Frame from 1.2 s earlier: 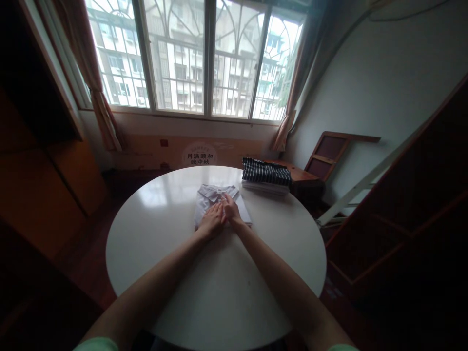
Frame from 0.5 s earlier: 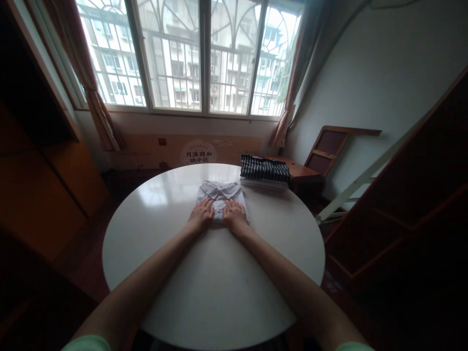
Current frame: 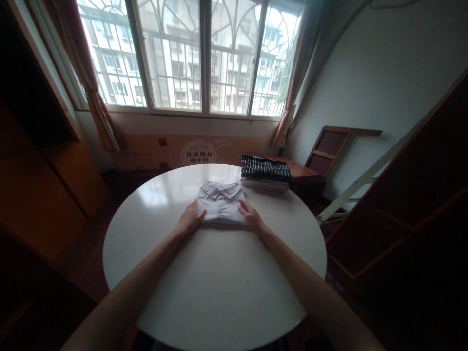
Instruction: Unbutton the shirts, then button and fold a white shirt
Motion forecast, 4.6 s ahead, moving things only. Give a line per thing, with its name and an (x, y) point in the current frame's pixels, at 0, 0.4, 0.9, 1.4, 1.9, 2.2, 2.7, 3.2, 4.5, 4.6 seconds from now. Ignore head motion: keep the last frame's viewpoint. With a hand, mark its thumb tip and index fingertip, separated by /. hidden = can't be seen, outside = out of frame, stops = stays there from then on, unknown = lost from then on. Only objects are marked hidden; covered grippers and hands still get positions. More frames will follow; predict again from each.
white collared shirt: (222, 204) (222, 204) (222, 204) (223, 205) (222, 204) (223, 205) (223, 205) (219, 217) (219, 236) (219, 236)
left hand: (204, 210)/(200, 200) (195, 214)/(198, 210) (195, 217)/(195, 215) (195, 215)/(194, 215) (192, 216)/(193, 215) (195, 214)/(194, 214) (198, 212)/(192, 216) unknown
right hand: (239, 209)/(238, 201) (250, 210)/(250, 214) (246, 215)/(249, 218) (247, 215)/(250, 220) (247, 215)/(251, 220) (245, 216)/(251, 221) (246, 213)/(251, 219) (242, 211)/(246, 219) (240, 212)/(237, 209) (240, 213)/(237, 209)

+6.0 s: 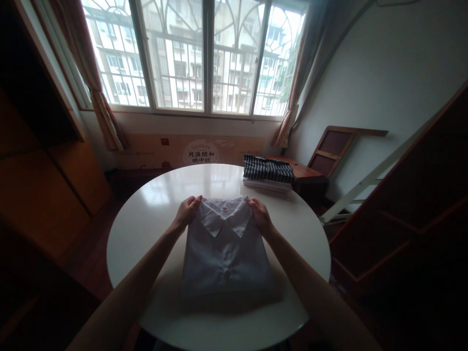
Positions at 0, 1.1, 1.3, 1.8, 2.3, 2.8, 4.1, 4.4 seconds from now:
white collared shirt: (225, 247) (228, 246) (226, 245) (225, 244) (228, 240) (226, 238) (226, 206) (224, 208)
left hand: (203, 197)/(198, 207) (203, 198)/(200, 206) (200, 198)/(201, 203) (200, 197)/(196, 206) (205, 198)/(205, 200) (210, 207)/(209, 205) (208, 213)/(211, 207) (207, 216)/(209, 209)
right hand: (248, 200)/(248, 206) (249, 200)/(250, 207) (248, 200)/(248, 207) (257, 194)/(244, 200) (251, 200)/(249, 197) (244, 207)/(242, 203) (250, 201)/(247, 206) (258, 195)/(255, 190)

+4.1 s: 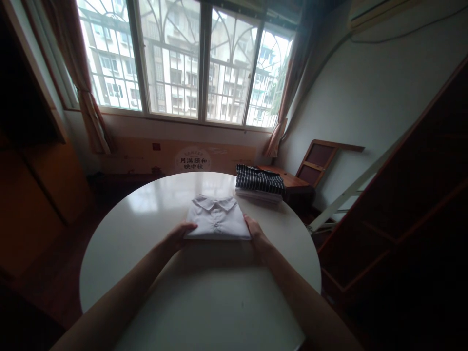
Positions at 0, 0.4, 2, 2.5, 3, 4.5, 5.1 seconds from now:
white collared shirt: (217, 219) (215, 222) hidden (188, 211) (263, 179) (260, 186) (260, 179)
stack of folded shirts with black striped top: (260, 183) (260, 183) (260, 183) (260, 183) (260, 183) (261, 200) (259, 191)
right hand: (242, 214)/(239, 218) (250, 206)/(247, 201) (242, 231)/(241, 234) unknown

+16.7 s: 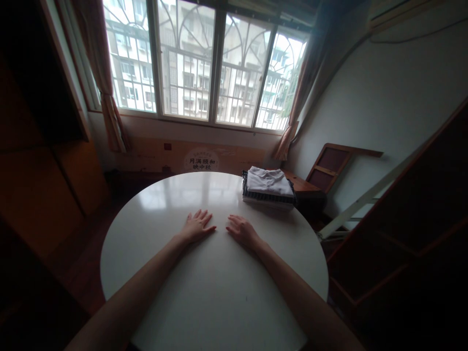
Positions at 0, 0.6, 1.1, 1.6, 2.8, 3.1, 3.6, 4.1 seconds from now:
white collared shirt: (268, 181) (268, 181) (268, 181) (268, 181) (266, 181) (268, 173) (252, 192) (222, 253)
right hand: (228, 228)/(227, 219) (237, 218)/(234, 215) (242, 210)/(240, 204) (257, 190)/(263, 188) (267, 188)/(270, 187) (276, 174)/(277, 172) (281, 141)/(273, 144) (225, 198)/(228, 203)

